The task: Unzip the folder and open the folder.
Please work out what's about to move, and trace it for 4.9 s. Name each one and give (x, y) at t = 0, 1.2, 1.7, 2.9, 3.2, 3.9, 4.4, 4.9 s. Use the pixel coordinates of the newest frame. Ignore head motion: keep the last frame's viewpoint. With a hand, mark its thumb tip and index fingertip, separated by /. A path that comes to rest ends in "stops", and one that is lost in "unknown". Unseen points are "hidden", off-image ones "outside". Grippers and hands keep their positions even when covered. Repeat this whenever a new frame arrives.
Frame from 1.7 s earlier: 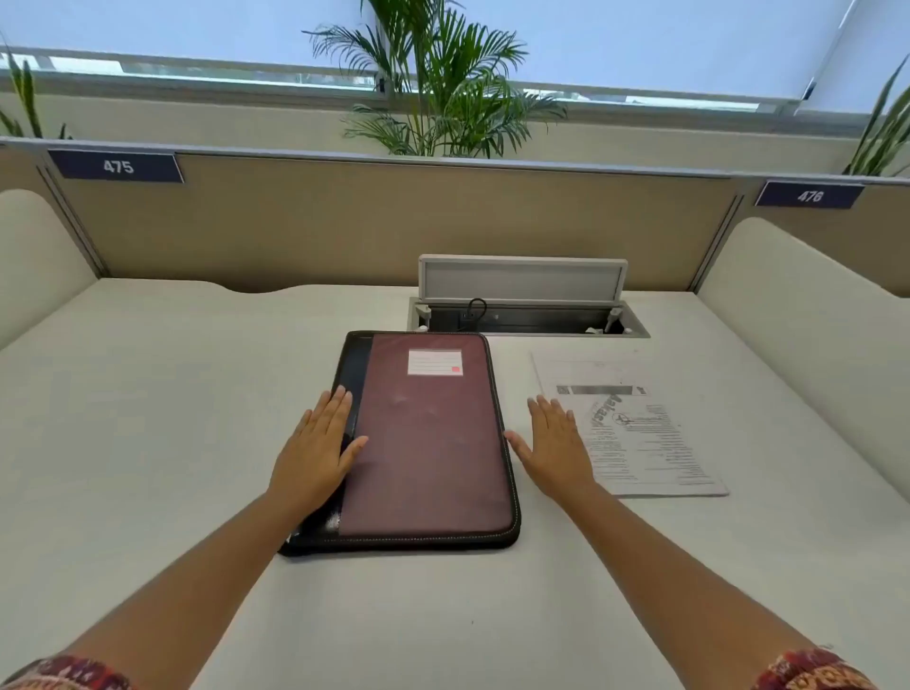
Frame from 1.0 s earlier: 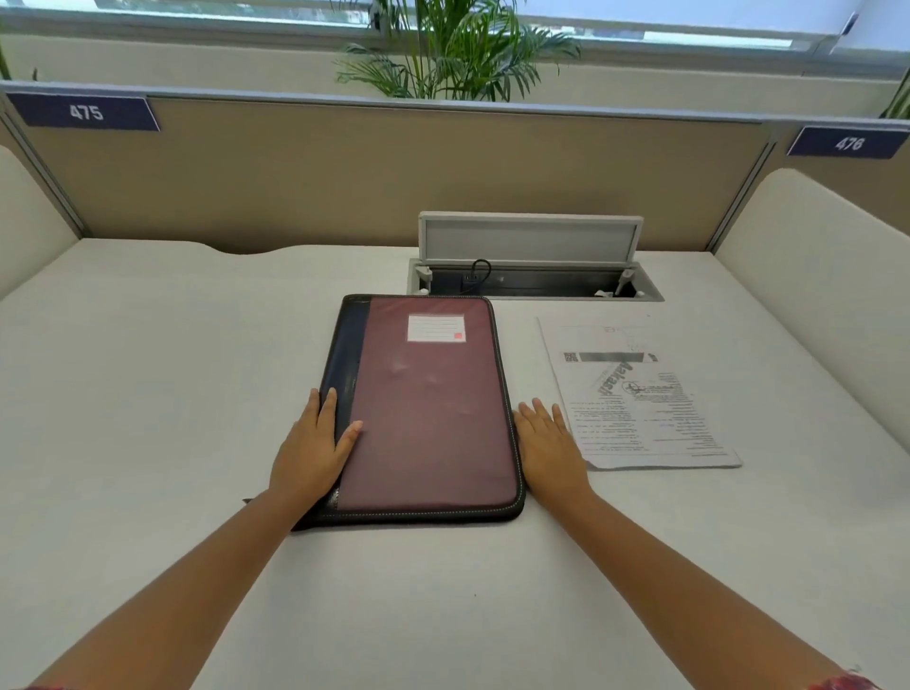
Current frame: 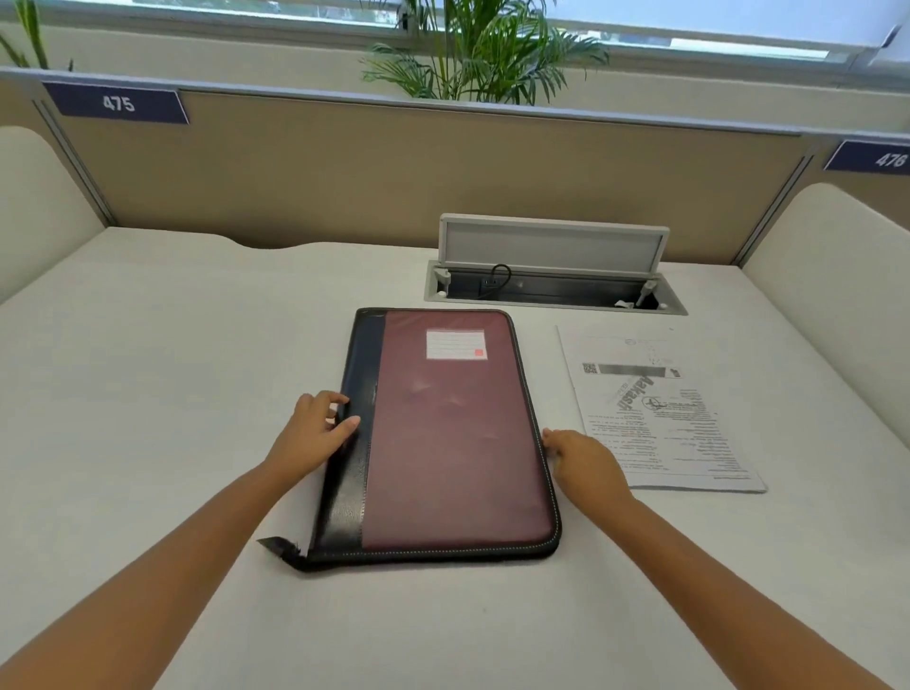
left hand: (355, 417)/(346, 402) (363, 337)/(343, 354) (365, 334)/(349, 326) (362, 337)/(354, 322) stops
right hand: (557, 444)/(542, 437) (427, 319)/(430, 303) (357, 309)/(369, 312) (369, 309)/(378, 308) (376, 306)/(383, 318) (377, 306)/(371, 310) (438, 304)/(430, 303) (511, 315)/(508, 310)

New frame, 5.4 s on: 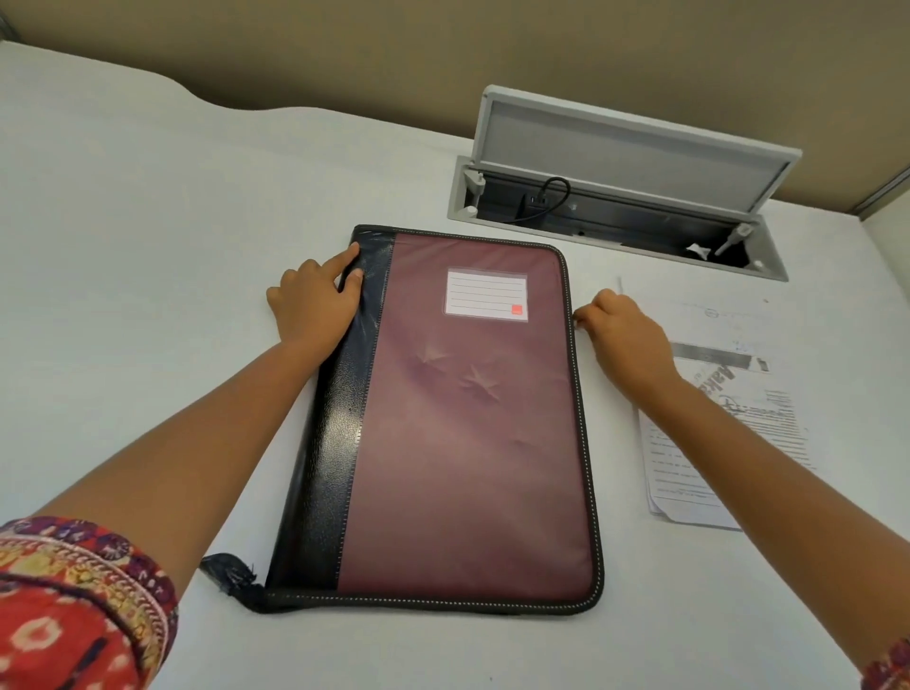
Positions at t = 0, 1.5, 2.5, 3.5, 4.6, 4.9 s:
maroon zip folder with clear pockets: (448, 408) (451, 413) (486, 430) (515, 443) (470, 437) (410, 457)
left hand: (355, 266)/(354, 244) (433, 514)/(403, 468) (441, 600)/(459, 452) (485, 595)/(506, 461) (374, 554)/(353, 469) (285, 587)/(301, 509)
right hand: (586, 328)/(582, 316) (599, 466)/(597, 459) (592, 621)/(608, 637) (457, 624)/(470, 641) (493, 531)/(513, 463) (505, 545)/(510, 455)

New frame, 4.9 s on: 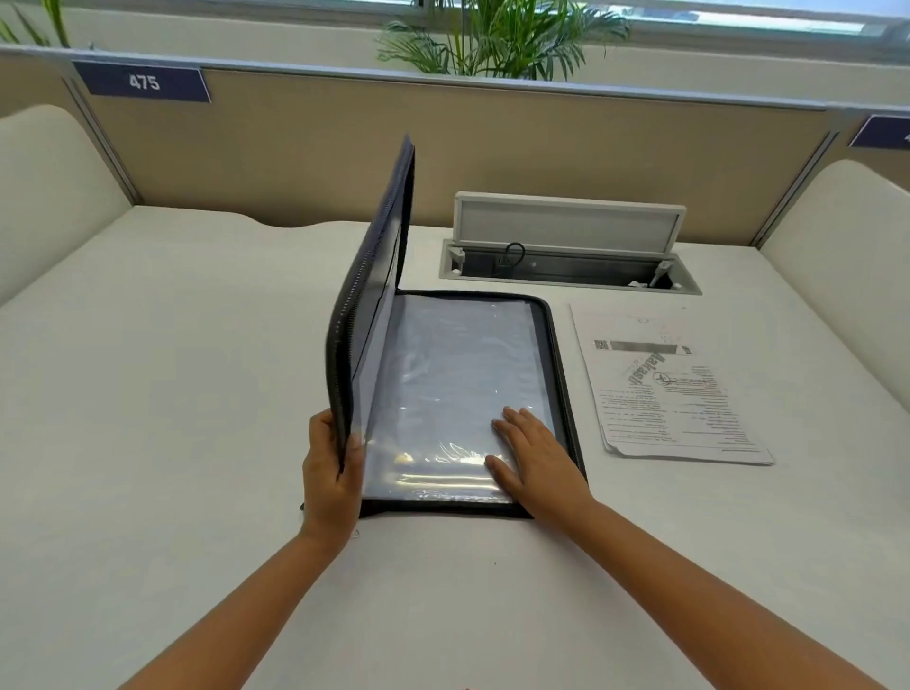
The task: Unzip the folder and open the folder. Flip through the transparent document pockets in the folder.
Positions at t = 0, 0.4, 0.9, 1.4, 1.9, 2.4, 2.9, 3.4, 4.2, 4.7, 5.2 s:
maroon zip folder with clear pockets: (419, 391) (378, 391) (370, 390) (373, 389) (375, 392) (377, 387) (388, 403) stops
left hand: (355, 427)/(358, 408) (284, 432)/(298, 440) (166, 441)/(79, 454) (305, 384)/(268, 337) (400, 417)/(383, 370) (430, 431)/(399, 388) (455, 454)/(417, 401) (396, 370)/(430, 390) (308, 376)/(322, 385) (366, 372)/(374, 365) (317, 421)/(296, 381)
right hand: (490, 457)/(494, 417) (490, 457)/(492, 415) (488, 456)/(491, 415) (486, 454)/(490, 415) (488, 455)/(491, 414) (487, 452)/(501, 412) (494, 488)/(503, 437) (410, 478)/(399, 424) (467, 512)/(503, 459) (389, 510)/(392, 434) (405, 485)/(408, 430)

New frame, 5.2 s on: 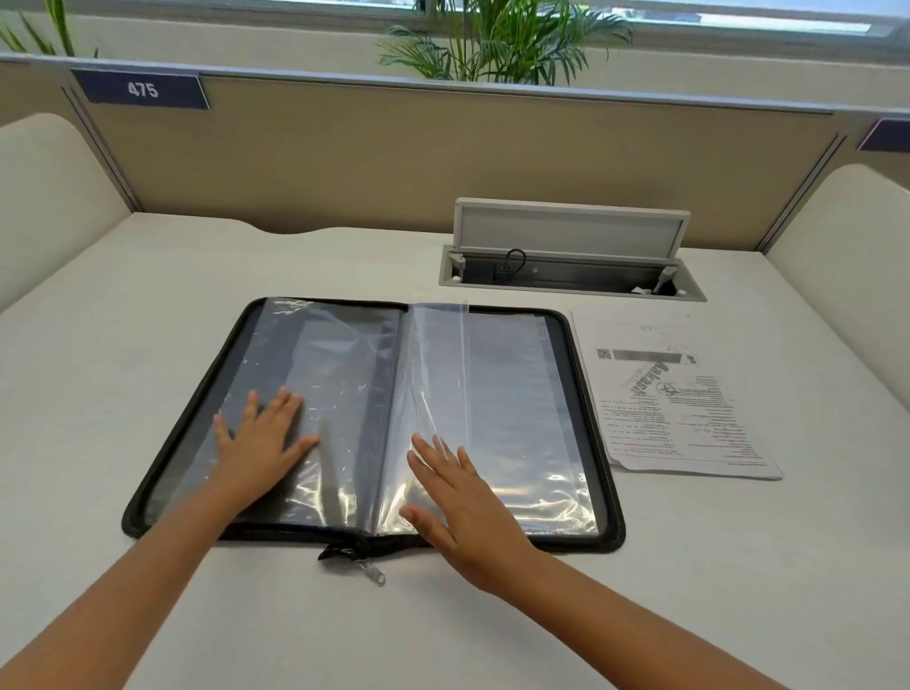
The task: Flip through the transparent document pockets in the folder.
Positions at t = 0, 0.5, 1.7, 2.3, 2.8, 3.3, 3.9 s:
left hand: (314, 434)/(293, 392) (341, 397)/(345, 400) (197, 428)/(181, 412) (451, 520)/(431, 434) (345, 441)/(356, 449) (213, 455)/(183, 460) (432, 466)/(412, 406)
right hand: (400, 506)/(404, 446) (351, 471)/(331, 468) (492, 532)/(499, 466) (430, 461)/(449, 404) (417, 478)/(422, 420) (492, 523)/(498, 452) (474, 462)/(491, 414)

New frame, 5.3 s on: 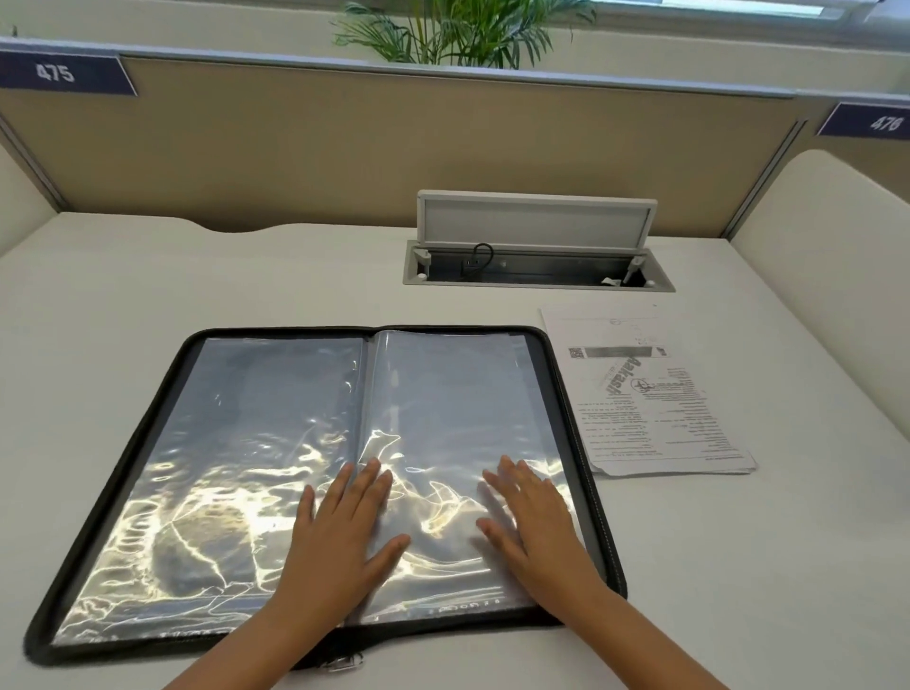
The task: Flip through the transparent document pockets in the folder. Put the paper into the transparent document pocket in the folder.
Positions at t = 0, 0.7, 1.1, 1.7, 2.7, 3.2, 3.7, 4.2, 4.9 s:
printed white paper sheets: (641, 388) (635, 389) (639, 390) (695, 350) (771, 354) (742, 343) (736, 318) (657, 288) (572, 228)
left hand: (404, 526)/(384, 475) (615, 520)/(602, 446) (619, 515)/(602, 450) (605, 394)/(579, 370) (640, 379)/(648, 387) (543, 367)/(543, 355) (404, 344)/(396, 331) (408, 340)/(399, 338) (371, 355)/(396, 347)
right hand: (482, 518)/(480, 465) (704, 422)/(747, 423) (702, 389)/(713, 420) (742, 404)/(749, 400) (816, 425)/(807, 419) (814, 404)/(793, 396) (773, 389)/(761, 370) (690, 352)/(680, 331) (600, 290)/(594, 279)

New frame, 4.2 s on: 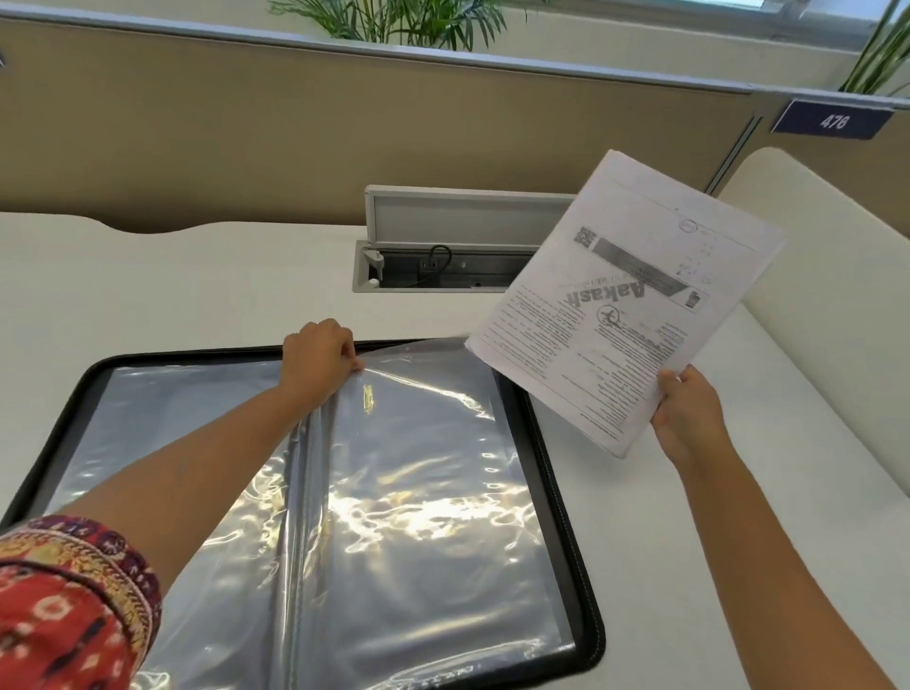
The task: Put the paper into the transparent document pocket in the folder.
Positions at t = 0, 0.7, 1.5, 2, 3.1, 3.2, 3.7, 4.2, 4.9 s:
printed white paper sheets: (626, 302) (535, 234) (433, 195) (413, 205) (413, 241) (416, 236) (416, 243) (412, 243) (424, 249)
left hand: (358, 360)/(347, 358) (315, 380)/(344, 370) (373, 386)/(384, 386) (397, 380)/(399, 381) (396, 366)/(408, 353) (381, 365)/(385, 359) (347, 358)/(344, 361) (330, 346)/(324, 346) (347, 369)/(336, 352)
right hand: (660, 368)/(649, 345) (566, 302)/(559, 289) (477, 257)/(471, 256) (459, 270)/(453, 263) (474, 279)/(467, 274) (476, 281)/(469, 274) (476, 281)/(469, 275) (475, 281)/(467, 273) (486, 292)/(479, 288)

